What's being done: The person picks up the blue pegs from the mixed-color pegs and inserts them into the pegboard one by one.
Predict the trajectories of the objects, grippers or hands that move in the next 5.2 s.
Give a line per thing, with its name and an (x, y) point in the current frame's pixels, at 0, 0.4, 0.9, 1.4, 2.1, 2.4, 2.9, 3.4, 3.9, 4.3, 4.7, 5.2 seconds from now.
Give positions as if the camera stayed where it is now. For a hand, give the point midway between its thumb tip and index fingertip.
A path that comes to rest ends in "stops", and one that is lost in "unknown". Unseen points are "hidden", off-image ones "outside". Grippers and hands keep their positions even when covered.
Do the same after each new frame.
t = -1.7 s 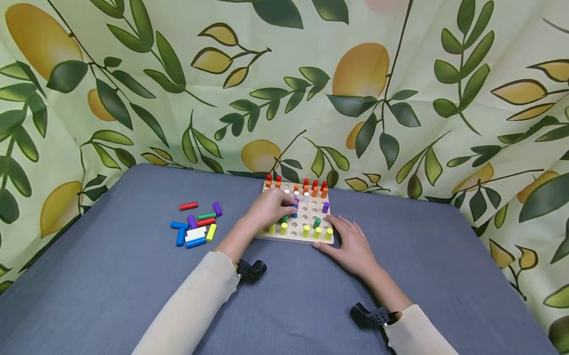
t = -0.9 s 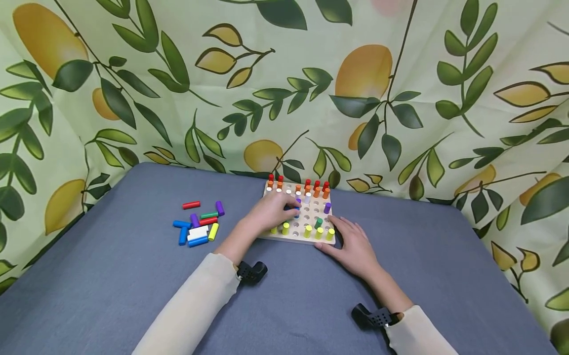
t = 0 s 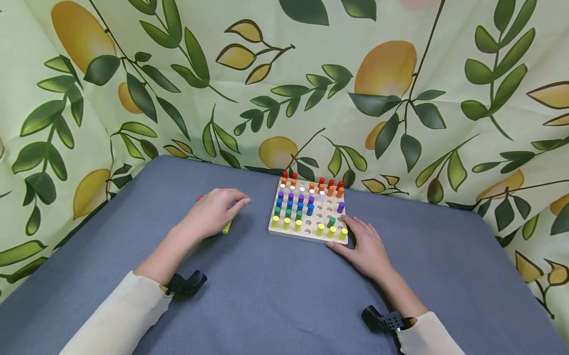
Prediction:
blue peg: hidden hidden (198, 216) (194, 216) (209, 202) (236, 202) (286, 198) (320, 202) (322, 206) (322, 210) stops
left hand: (252, 203) (205, 209) (199, 216) (197, 215) (213, 203) (240, 202) (292, 199) (326, 199) (328, 204) (328, 209) (328, 213) (321, 212)

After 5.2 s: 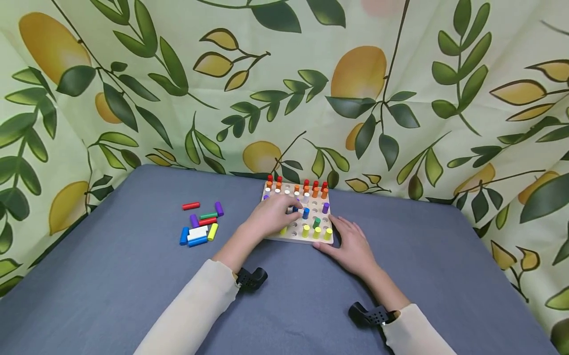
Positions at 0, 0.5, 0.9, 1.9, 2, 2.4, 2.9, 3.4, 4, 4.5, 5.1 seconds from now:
blue peg: (184, 236) (184, 236) (183, 234) (181, 232) (181, 232) (185, 213) (233, 204) (285, 199) (313, 207) (316, 213) (316, 212)
left hand: (305, 213) (261, 214) (218, 219) (186, 234) (186, 234) (190, 214) (236, 201) (290, 191) (320, 201) (324, 208) (324, 211)

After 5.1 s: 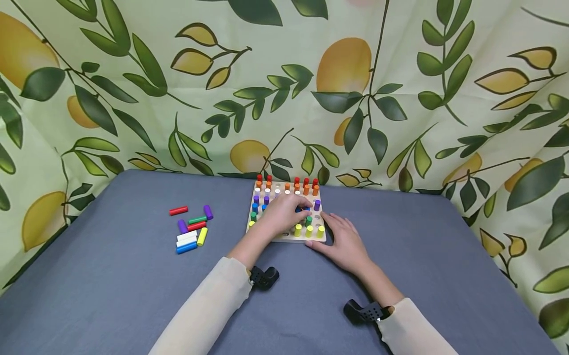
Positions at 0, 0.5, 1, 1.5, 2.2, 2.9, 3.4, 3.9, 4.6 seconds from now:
blue peg: (186, 248) (186, 248) (186, 248) (188, 246) (189, 243) (231, 211) (283, 206) (311, 208) (321, 211)
left hand: (315, 209) (282, 204) (214, 223) (193, 244) (197, 242) (241, 214) (290, 209) (318, 207) (328, 212)

